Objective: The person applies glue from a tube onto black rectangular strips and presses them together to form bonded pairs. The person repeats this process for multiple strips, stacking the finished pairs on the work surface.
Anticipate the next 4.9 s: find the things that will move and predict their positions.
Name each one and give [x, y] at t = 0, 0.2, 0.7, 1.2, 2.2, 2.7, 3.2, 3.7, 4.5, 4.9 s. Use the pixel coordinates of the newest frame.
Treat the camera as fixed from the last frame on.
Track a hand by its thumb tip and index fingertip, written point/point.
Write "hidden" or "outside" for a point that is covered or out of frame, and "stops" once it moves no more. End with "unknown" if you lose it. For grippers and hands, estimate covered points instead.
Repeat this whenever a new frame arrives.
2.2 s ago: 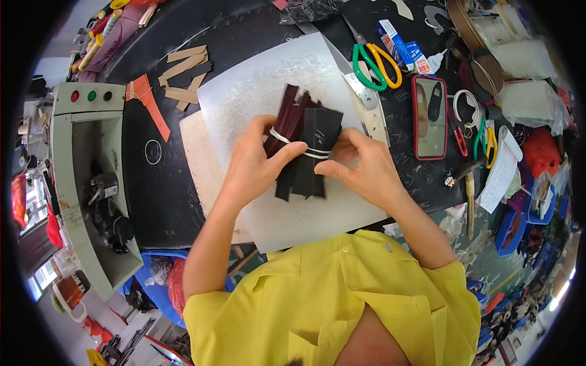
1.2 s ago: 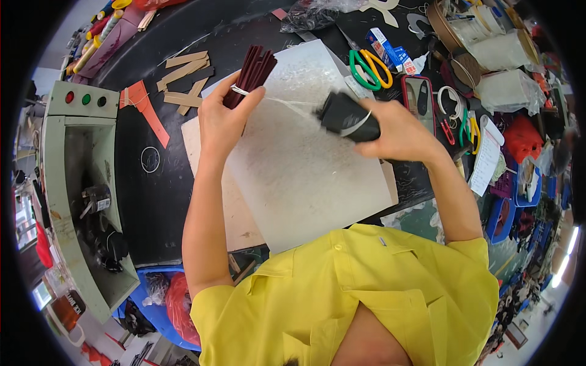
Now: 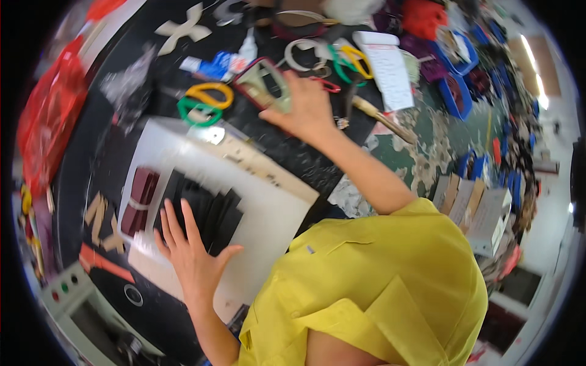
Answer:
stack of black strips: [201, 212] [201, 212] [201, 212] [201, 212] [201, 212] [201, 212] [175, 238] [168, 227] [172, 216] [172, 216]
phone in red case: [266, 87] [264, 87] [381, 59] [383, 69] stops
small white glue bottle: [248, 48] [248, 48] [248, 48] [248, 48] [243, 143] [234, 159] [213, 143] [182, 151] stops
white plastic work board: [224, 212] [224, 212] [224, 212] [224, 212] [212, 212] [210, 220] [209, 243] stops
left hand: [232, 243]/[180, 200] [214, 228]/[177, 199] [203, 236]/[157, 206] [214, 260]/[195, 251] [196, 260]/[157, 262] [174, 289]/[156, 268] [204, 233]/[170, 221] [212, 235]/[169, 225] [203, 279]/[189, 271] [202, 284]/[191, 276]
right hand: [266, 117]/[289, 73] [264, 119]/[280, 75] [374, 75]/[398, 47] [279, 50]/[285, 46] [241, 152]/[235, 143] [231, 171]/[225, 159] [210, 162]/[215, 146] [188, 169]/[182, 144] [217, 218]/[202, 226] [221, 225]/[208, 229]

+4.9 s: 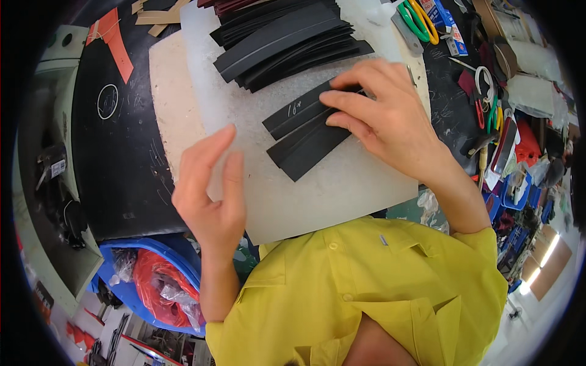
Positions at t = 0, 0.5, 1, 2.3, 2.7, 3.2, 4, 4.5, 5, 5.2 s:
stack of black strips: [286, 41] [286, 41] [286, 41] [286, 41] [286, 41] [286, 41] [276, 42] [276, 41] [274, 36] [269, 43]
black strip with white marking: [302, 109] [313, 102] [313, 102] [322, 133] [318, 113] [395, 68] [386, 63] stops
black rectangular strip: [319, 149] [319, 140] [344, 188] [354, 180] stops
black rectangular strip: hidden hidden [322, 127] hidden [324, 135] [334, 124] [321, 132] [321, 132] [321, 132] [315, 133]
left hand: [229, 157]/[228, 134] [295, 172]/[292, 144] [290, 165]/[294, 147] [263, 171]/[283, 166] [252, 145]/[254, 125] [300, 153]/[301, 140] [243, 67]/[249, 53] [262, 80]/[247, 37] [235, 71]/[229, 49] [226, 64]/[227, 51]
right hand: [342, 113]/[333, 99] [347, 140]/[339, 130] [372, 179]/[360, 172] [379, 123]/[370, 115] [371, 95]/[365, 81] [430, 73]/[424, 66] [318, 51]/[294, 31] [318, 58]/[295, 42] [404, 74]/[406, 63] [366, 121]/[355, 110]

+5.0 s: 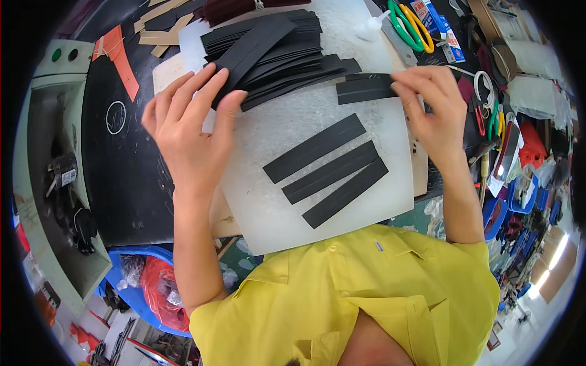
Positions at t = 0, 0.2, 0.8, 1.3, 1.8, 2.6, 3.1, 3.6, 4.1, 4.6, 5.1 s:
small white glue bottle: [370, 28] [370, 28] [370, 28] [370, 28] [399, 66] [439, 141] [383, 213] [362, 213] [365, 214] [373, 212] [359, 220]
black strip with white marking: [368, 78] [368, 78] [368, 78] [367, 77] [377, 74] [392, 81] hidden hidden hidden hidden hidden
black rectangular strip: hidden hidden [324, 145] [313, 152] stops
black rectangular strip: [315, 148] [307, 151] [302, 124] [294, 126] stops
black rectangular strip: [371, 90] [378, 88] [378, 88] [371, 87] [378, 83] [383, 83] stops
left hand: [232, 93]/[224, 72] [223, 86]/[223, 74] [295, 167]/[297, 142] [324, 222]/[283, 150] [333, 247]/[331, 207] [334, 270]/[324, 210] [330, 268]/[308, 231] [334, 257]/[309, 219] stops
right hand: [396, 86]/[397, 75] [360, 136]/[347, 125] [367, 174]/[353, 167] [371, 74]/[390, 38] [393, 63]/[405, 32] [421, 147]/[417, 114] [401, 211]/[394, 198] [380, 223]/[369, 201] [387, 229]/[378, 203] [391, 232]/[383, 201] [384, 239]/[374, 211]

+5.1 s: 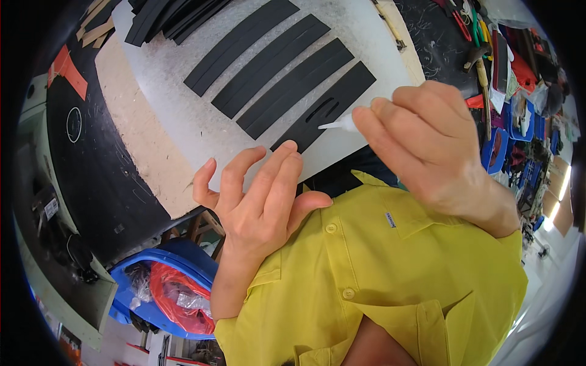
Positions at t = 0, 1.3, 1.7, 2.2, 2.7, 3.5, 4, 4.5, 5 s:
small white glue bottle: [352, 123] [314, 58] [308, 44] [259, 37] [286, 11] hidden hidden hidden hidden
black rectangular strip: [324, 107] [317, 114] [317, 114] [317, 114] [317, 114] [326, 111] [333, 119] [322, 134] [321, 134]
left hand: [332, 193]/[289, 153] [318, 184]/[259, 125] [301, 155]/[245, 109] [287, 143]/[222, 89] [282, 130]/[217, 85] [293, 162]/[277, 147] [293, 161]/[287, 157] [310, 163]/[308, 142] [307, 164]/[310, 139]
right hand: [395, 155]/[370, 113] [366, 82]/[336, 44] [353, 71]/[319, 36] [313, 46]/[276, 22] [331, 20]/outside [370, 25]/[370, 7] [372, 107]/[369, 97] [360, 145]/[341, 126] [353, 146]/[332, 125]

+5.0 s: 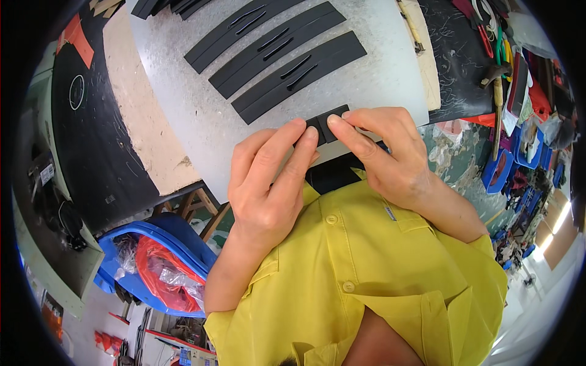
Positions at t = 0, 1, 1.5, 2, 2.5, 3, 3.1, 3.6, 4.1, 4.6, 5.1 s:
black rectangular strip: [299, 75] [298, 76] [299, 84] [308, 84] [308, 83] stops
left hand: [304, 155]/[309, 130] [252, 113]/[236, 93] [277, 108]/[261, 104] [281, 120]/[294, 88] [283, 114]/[296, 86] [288, 120]/[286, 94] [286, 114]/[288, 89] [234, 95]/[221, 77] [233, 88]/[227, 76] [265, 81]/[268, 51] [269, 80]/[276, 49]
right hand: [354, 144]/[335, 119] [353, 61]/[344, 41] [339, 69]/[334, 50] [359, 107]/[319, 70] [352, 109]/[319, 71] [341, 112]/[321, 77] [344, 105]/[324, 76] [334, 42]/[322, 19] [336, 40]/[326, 19] [339, 62]/[293, 33] [340, 67]/[292, 34]

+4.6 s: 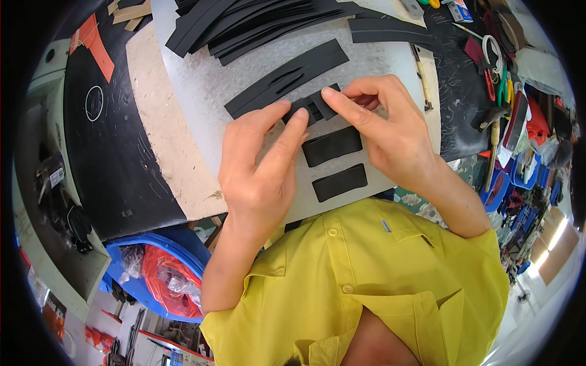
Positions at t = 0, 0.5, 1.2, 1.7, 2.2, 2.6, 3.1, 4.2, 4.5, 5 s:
black rectangular strip: [287, 78] [287, 78] [287, 78] [287, 78] [286, 83] [291, 74] [288, 81] [290, 91] [285, 82] [284, 83]
left hand: [296, 134]/[303, 112] [298, 132]/[309, 109] [294, 140]/[299, 115] [282, 135]/[293, 116] [254, 114]/[243, 96] [269, 88]/[265, 76] [269, 110]/[273, 80] [269, 125]/[273, 98] [239, 121]/[266, 84] [293, 191]/[318, 163]
right hand: [359, 119]/[325, 96] [359, 123]/[324, 95] [358, 126]/[328, 96] [352, 105]/[326, 86] [337, 61]/[330, 49] [316, 84]/[305, 65] [343, 89]/[294, 66] [325, 109]/[300, 75] [349, 89]/[305, 67] [361, 165]/[344, 145]

